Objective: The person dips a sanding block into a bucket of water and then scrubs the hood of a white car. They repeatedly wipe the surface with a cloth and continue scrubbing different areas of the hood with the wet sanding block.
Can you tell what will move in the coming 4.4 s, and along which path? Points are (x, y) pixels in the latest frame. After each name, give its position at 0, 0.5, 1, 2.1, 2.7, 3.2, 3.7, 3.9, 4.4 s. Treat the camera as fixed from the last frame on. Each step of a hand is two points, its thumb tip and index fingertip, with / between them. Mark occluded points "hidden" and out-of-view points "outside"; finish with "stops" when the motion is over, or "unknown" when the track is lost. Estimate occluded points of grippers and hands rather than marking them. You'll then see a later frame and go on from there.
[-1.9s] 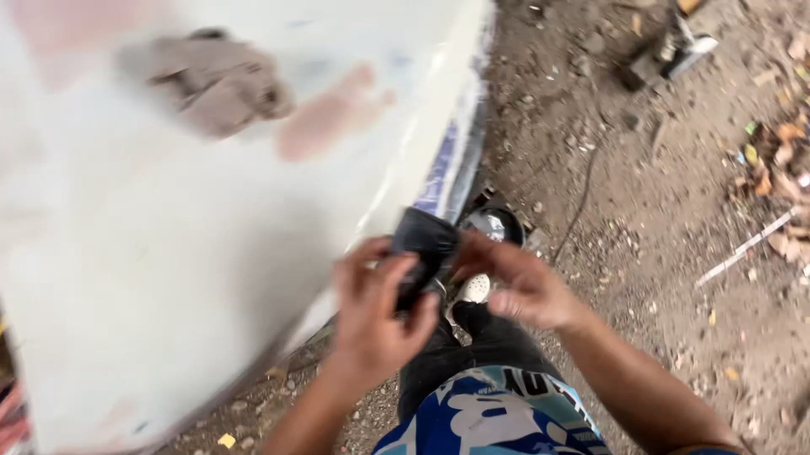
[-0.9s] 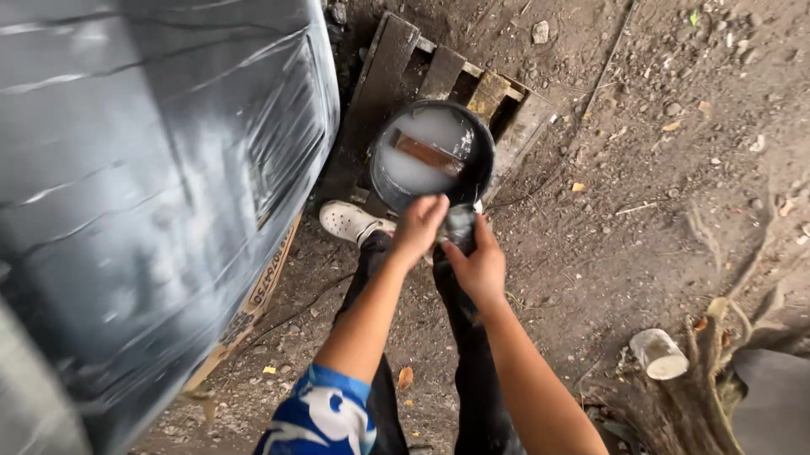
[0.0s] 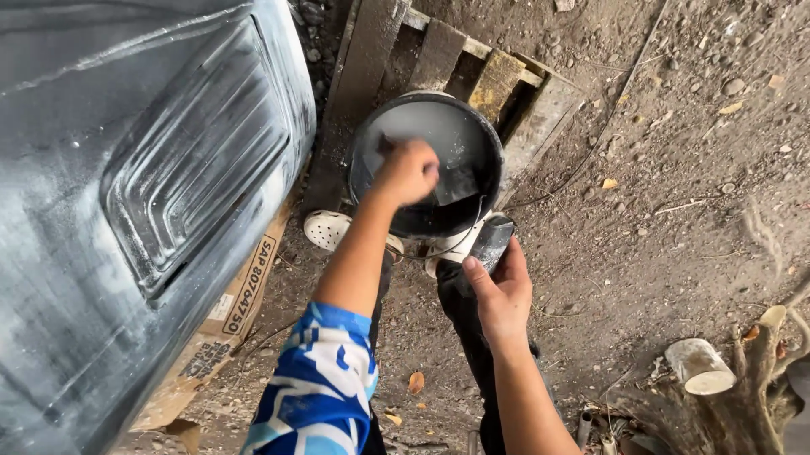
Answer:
black sanding block: (490, 246) (476, 250) (449, 254) (444, 266) (416, 270) (455, 256) (439, 276) stops
yellow sandpaper sheet: hidden hidden (408, 151) (388, 202) (398, 236) (467, 217) (472, 242) (460, 247) (509, 260)
left hand: (434, 170)/(433, 167) (416, 153)/(411, 154) (408, 155)/(401, 153) (381, 225)/(382, 213) (359, 240)/(391, 230) (416, 287)/(428, 248) (412, 261)/(439, 245) (436, 285)/(448, 246) (430, 256)/(443, 244)
right hand: (469, 261)/(494, 228) (455, 268)/(486, 228) (429, 276)/(457, 232) (444, 292)/(462, 235) (426, 301)/(433, 243) (437, 286)/(470, 229) (441, 303)/(448, 249) (435, 311)/(448, 249) (430, 304)/(448, 252)

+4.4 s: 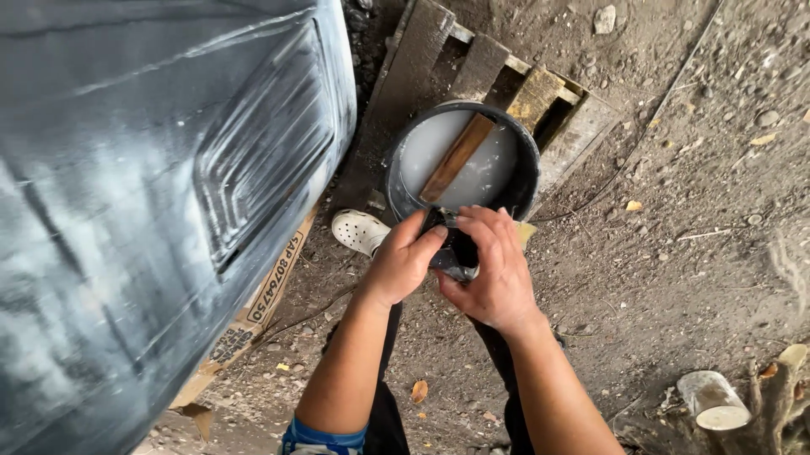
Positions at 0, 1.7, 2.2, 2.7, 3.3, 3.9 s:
black sanding block: (452, 248) hidden hidden hidden outside outside
yellow sandpaper sheet: (519, 233) hidden hidden hidden outside outside
left hand: (443, 228)/(455, 218) outside outside outside outside outside

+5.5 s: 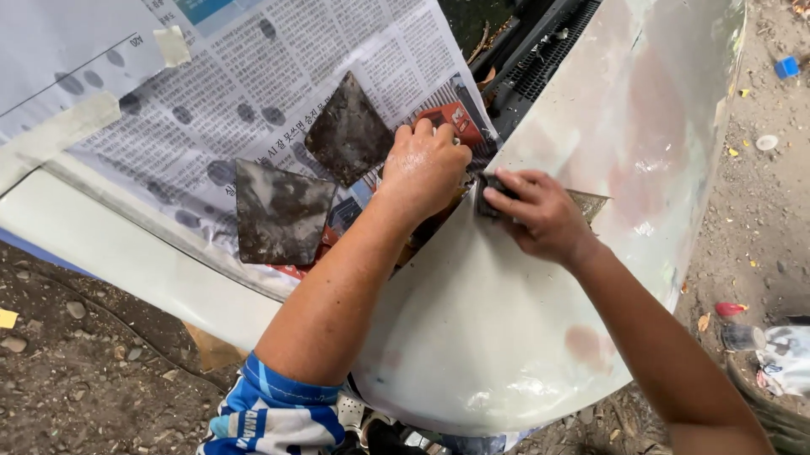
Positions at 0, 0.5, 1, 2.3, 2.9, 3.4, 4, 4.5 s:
black sanding block: (495, 196) (498, 197) (505, 188) (505, 183) (500, 186) (501, 191) (502, 180) (548, 153)
yellow sandpaper sheet: (583, 207) (590, 233) (579, 246) (589, 241) (587, 243) (586, 237) (588, 228) (622, 229)
left hand: (448, 176)/(451, 169) (449, 176)/(454, 168) (454, 176)/(455, 169) (452, 175)/(454, 169) (448, 175)/(449, 169) (453, 173)/(451, 171) (452, 177)/(451, 174) (449, 191)/(465, 182)
right hand: (500, 232)/(486, 206) (502, 229)/(488, 197) (503, 215)/(490, 184) (505, 210)/(489, 178) (499, 206)/(486, 179) (500, 212)/(481, 182) (500, 207)/(480, 183) (526, 179)/(532, 151)

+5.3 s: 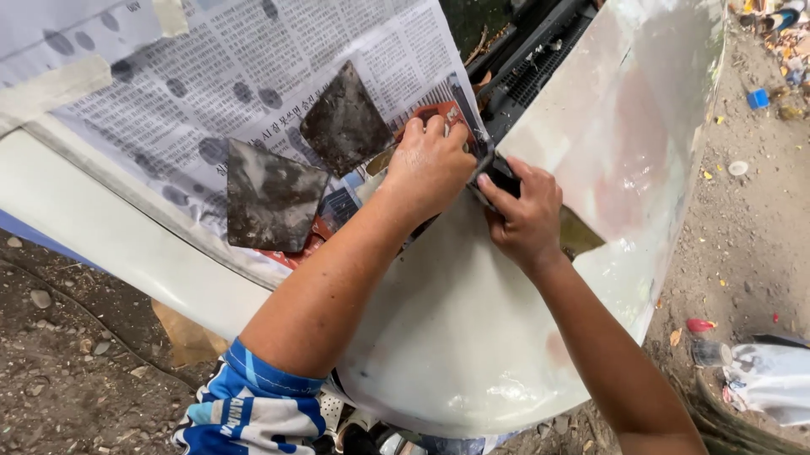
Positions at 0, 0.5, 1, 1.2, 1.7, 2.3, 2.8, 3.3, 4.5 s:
black sanding block: (499, 178) (498, 176) (497, 170) (497, 168) (494, 163) (487, 171) (531, 162) (496, 188) (493, 190)
yellow sandpaper sheet: (577, 234) (579, 227) (580, 228) (580, 227) (581, 223) (586, 229) (607, 241) (576, 250) (578, 244)
left hand: (452, 173)/(452, 168) (457, 174)/(454, 170) (456, 172)/(452, 168) (456, 173)/(451, 167) (452, 173)/(447, 165) (444, 168)/(439, 160) (460, 188)/(471, 179) (446, 168)/(444, 161) (448, 174)/(444, 166)
right hand: (492, 207)/(481, 180) (494, 204)/(480, 177) (493, 200)/(479, 175) (492, 203)/(479, 180) (488, 195)/(476, 172) (479, 193)/(470, 174) (513, 177)/(520, 150) (485, 212)/(479, 184) (485, 205)/(473, 181)

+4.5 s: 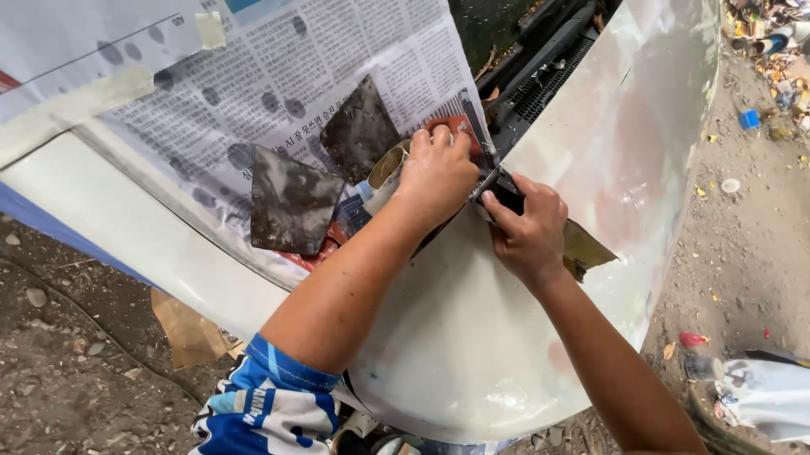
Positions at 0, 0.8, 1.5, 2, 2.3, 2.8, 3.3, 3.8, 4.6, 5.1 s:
black sanding block: (502, 195) (597, 274) (621, 447) outside outside (589, 454) (559, 339) (453, 246) (485, 256) (429, 292)
yellow sandpaper sheet: (583, 249) (595, 354) outside outside (495, 317) (267, 132) stops
crumpled beige cloth: (405, 152) (458, 202) (527, 269) (527, 269) (527, 269) (527, 269) (598, 190) (585, 223) (550, 233) (537, 221)
left hand: (458, 178)/(455, 171) (434, 174)/(449, 166) outside/(598, 425) (555, 418)/(547, 422) (460, 255)/(464, 260) (409, 164)/(428, 114) (502, 160)/(504, 139) (528, 207)/(522, 189) (509, 223)/(512, 201) (503, 211)/(505, 188)
right hand: (494, 209)/(483, 186) (573, 277)/(593, 257) outside/(625, 442) outside outside/(643, 449) outside/(592, 413) (548, 359)/(561, 330) (471, 236)/(478, 211) (488, 236)/(468, 237) (445, 298)/(431, 271)

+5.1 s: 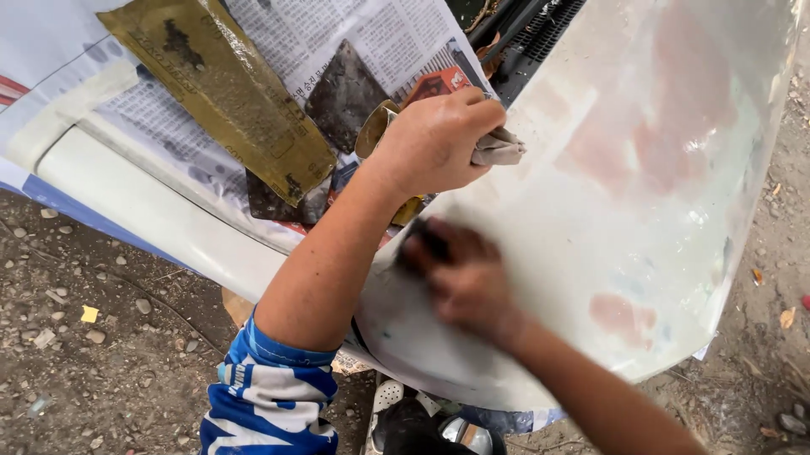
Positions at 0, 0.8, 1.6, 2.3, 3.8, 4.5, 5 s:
black sanding block: (424, 246) (472, 192) (485, 195) (485, 200) (468, 211) (475, 207) (528, 126)
crumpled beige cloth: (497, 148) (495, 134) (496, 143) (489, 152) (495, 138) (507, 134) (502, 139)
right hand: (443, 252)/(422, 224) (459, 203)/(457, 191) (477, 203)/(468, 180) (470, 220)/(457, 199) (477, 217)/(472, 197) (493, 216)/(487, 193) (496, 166)/(497, 141)

